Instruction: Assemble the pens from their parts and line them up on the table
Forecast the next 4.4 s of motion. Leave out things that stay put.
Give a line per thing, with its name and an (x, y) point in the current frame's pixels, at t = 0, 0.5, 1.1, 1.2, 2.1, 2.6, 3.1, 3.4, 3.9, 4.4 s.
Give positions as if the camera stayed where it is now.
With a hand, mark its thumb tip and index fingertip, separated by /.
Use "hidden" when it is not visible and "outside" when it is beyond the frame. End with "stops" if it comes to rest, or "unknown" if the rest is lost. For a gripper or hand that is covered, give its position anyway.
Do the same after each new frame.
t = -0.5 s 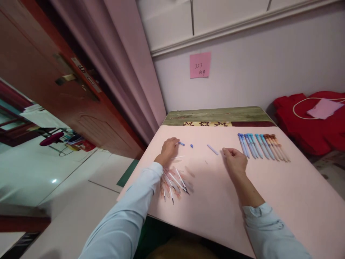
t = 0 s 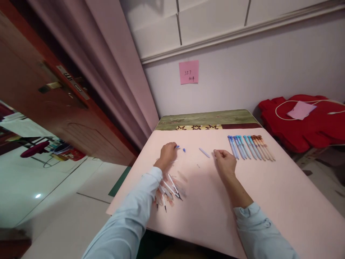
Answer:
short blue upper pen barrel: (177, 147) (161, 162) (134, 172) (135, 177) (142, 180) stops
white ink refill with dark tip: (175, 186) (175, 186) (175, 186) (175, 186) (181, 192) (185, 197) (183, 193) stops
left hand: (177, 149)/(179, 149) (160, 162)/(159, 161) (133, 174)/(134, 170) (134, 178)/(134, 172) (139, 181)/(141, 174) (139, 180)/(142, 174) (139, 179)/(141, 173) (139, 178)/(141, 172) (138, 179)/(140, 174) (138, 180)/(139, 175)
right hand: (215, 150)/(215, 153) (200, 167)/(200, 166) (199, 165)/(200, 166) (199, 166)/(199, 167) (173, 178)/(174, 178) (176, 176)/(176, 176) (200, 163)/(200, 164) (197, 167)/(197, 168) (168, 171)/(168, 173) (175, 163)/(175, 163)

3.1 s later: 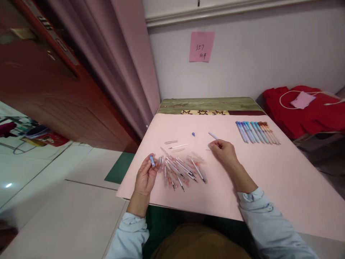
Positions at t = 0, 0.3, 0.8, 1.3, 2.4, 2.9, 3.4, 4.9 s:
short blue upper pen barrel: (153, 161) (152, 161) (151, 161) (151, 162) (198, 146) (191, 145) (172, 147) (188, 141)
left hand: (152, 161)/(152, 155) (151, 160)/(151, 154) (150, 161)/(150, 156) (149, 162)/(150, 157) (197, 145)/(195, 145) (188, 146)/(187, 145) (170, 149)/(168, 147) (185, 142)/(185, 141)
right hand: (213, 145)/(212, 147) (210, 149)/(209, 150) (181, 153)/(180, 155) (188, 145)/(186, 146) (205, 145)/(201, 144) (207, 143)/(205, 143) (209, 171)/(204, 171) (202, 138)/(201, 141)

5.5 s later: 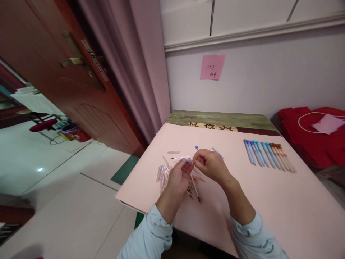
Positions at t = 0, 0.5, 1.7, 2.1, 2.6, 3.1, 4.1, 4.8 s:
short blue upper pen barrel: (188, 160) (188, 160) (180, 160) (175, 161) (168, 160) (167, 159) (168, 162) (164, 160)
pale blue lower pen barrel: (218, 153) (218, 153) (216, 150) (205, 158) (204, 160) (204, 160) hidden (204, 159)
left hand: (186, 159)/(185, 159) (187, 159)/(186, 158) (176, 160)/(176, 160) (173, 161)/(172, 160) (166, 160)/(165, 160) (166, 160)/(166, 159) (166, 161)/(167, 161) (162, 160)/(162, 159)
right hand: (197, 161)/(196, 163) (192, 161)/(194, 161) (217, 152)/(217, 153) (208, 160)/(208, 160) (207, 161)/(207, 160) (220, 152)/(219, 153) (191, 162)/(191, 165) (210, 161)/(209, 159)

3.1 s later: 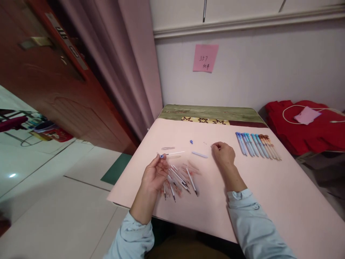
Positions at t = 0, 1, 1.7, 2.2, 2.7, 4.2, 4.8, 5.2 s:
short blue upper pen barrel: (162, 156) (162, 158) (158, 157) (162, 158) (158, 157) (158, 161) (182, 159) (202, 159)
pale blue lower pen barrel: (199, 155) hidden (199, 154) (201, 151) (201, 158) (199, 168) (212, 151) (211, 153)
white ink refill with dark tip: (192, 181) (192, 181) (192, 181) (192, 181) (192, 181) (196, 181) (209, 158) (207, 159)
left hand: (161, 156)/(160, 156) (161, 158)/(161, 157) (156, 157)/(157, 156) (161, 158)/(160, 158) (156, 159)/(156, 157) (156, 162)/(156, 159) (181, 160)/(180, 157) (203, 157)/(201, 155)
right hand: (215, 146)/(213, 147) (187, 158)/(186, 160) (205, 155)/(204, 153) (205, 154)/(205, 154) (202, 165)/(201, 164) (194, 172)/(197, 178) (206, 155)/(210, 160) (207, 156)/(212, 164)

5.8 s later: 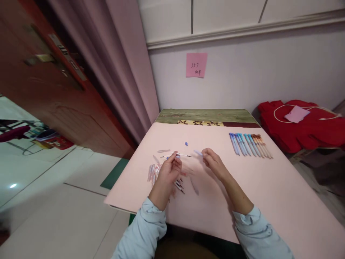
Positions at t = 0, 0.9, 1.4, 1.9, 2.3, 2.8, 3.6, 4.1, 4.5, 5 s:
pale blue lower pen barrel: (200, 154) (200, 158) (192, 162) (194, 154) (195, 160) (190, 161) (190, 162) (186, 161) stops
white ink refill with dark tip: (183, 155) (184, 158) (184, 160) (190, 151) (186, 159) hidden hidden hidden hidden hidden
right hand: (203, 154)/(202, 158) (198, 158)/(199, 157) (192, 163)/(193, 160) (197, 157)/(196, 157) (196, 162)/(195, 162) (192, 163)/(194, 160) (192, 163)/(191, 162) (192, 161)/(191, 166) (189, 164)/(191, 162) (191, 160)/(190, 167)

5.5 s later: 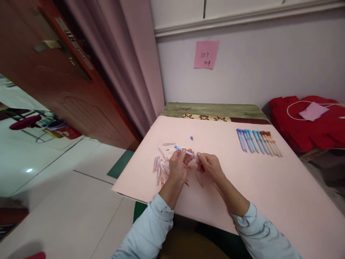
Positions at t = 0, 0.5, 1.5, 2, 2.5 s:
short blue upper pen barrel: (178, 148) (179, 146) (184, 148) (205, 134) (203, 134)
pale blue lower pen barrel: (192, 155) (192, 155) (191, 158) (208, 144) (206, 144)
left hand: (186, 147)/(186, 151) (186, 147)/(187, 150) (191, 152)/(189, 153) (188, 137)/(187, 136) (194, 135)/(193, 135)
right hand: (198, 154)/(197, 164) (195, 157)/(196, 165) (191, 162)/(192, 162) (208, 148)/(207, 148) (207, 147)/(205, 147)

